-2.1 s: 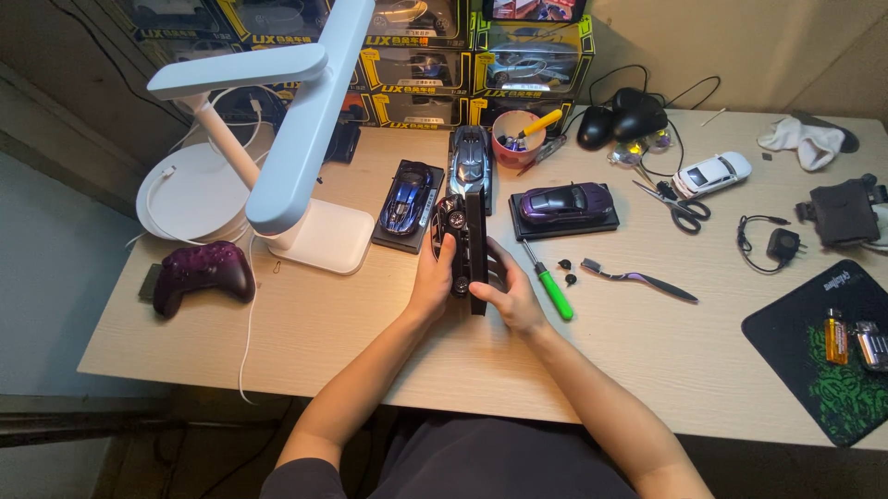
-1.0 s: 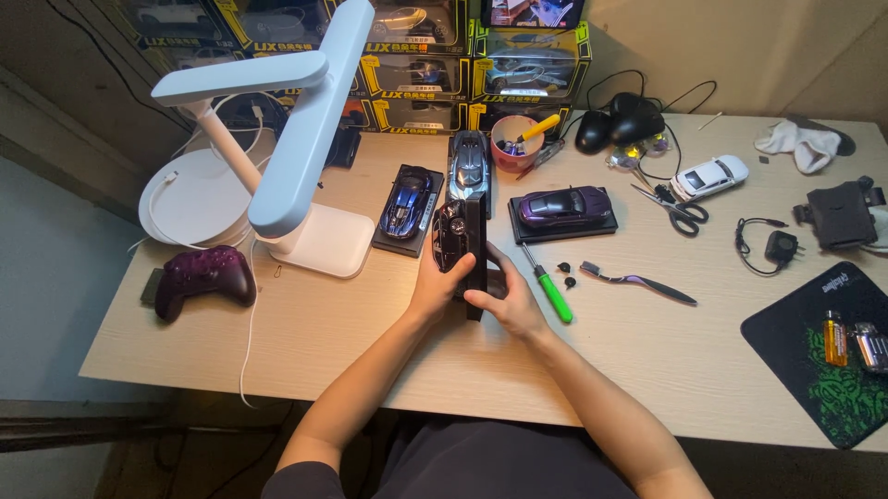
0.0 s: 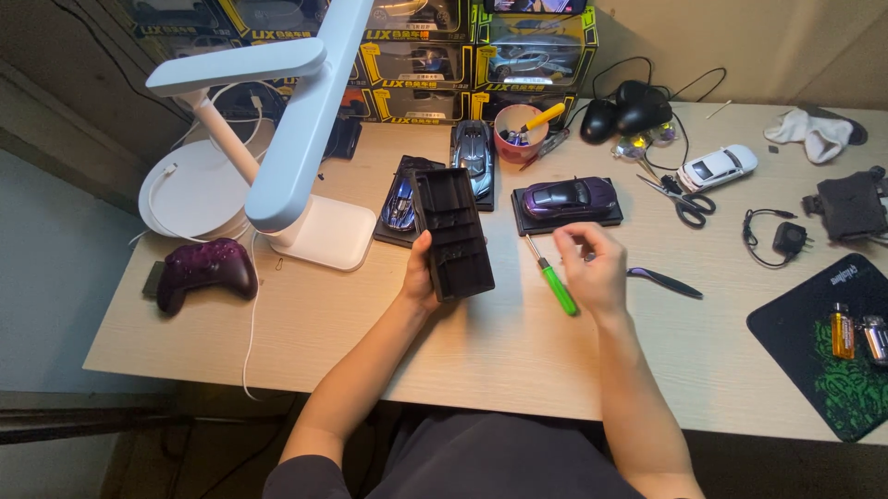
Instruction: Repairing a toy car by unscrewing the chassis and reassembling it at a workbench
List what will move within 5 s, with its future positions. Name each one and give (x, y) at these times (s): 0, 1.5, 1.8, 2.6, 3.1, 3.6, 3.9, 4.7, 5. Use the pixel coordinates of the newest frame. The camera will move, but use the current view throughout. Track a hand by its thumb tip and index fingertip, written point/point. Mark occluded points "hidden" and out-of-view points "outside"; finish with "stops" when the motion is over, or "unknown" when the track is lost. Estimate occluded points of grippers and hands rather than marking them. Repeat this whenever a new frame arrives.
black toy car with black display base: (452, 233) (460, 238) (460, 239) (466, 245) stops
small black screw fastener: (580, 251) (464, 255) (464, 259) hidden hidden hidden hidden hidden hidden
left hand: (430, 226)/(462, 218) (451, 238)/(462, 222) (453, 240)/(456, 223) (469, 249)/(464, 228) (476, 256)/(466, 230) (465, 245)/(464, 230) stops
right hand: (555, 237)/(556, 235) (473, 257)/(468, 252) (473, 260)/(467, 255) (475, 266)/(473, 264) (482, 270)/(477, 265) (475, 266)/(474, 265) stops

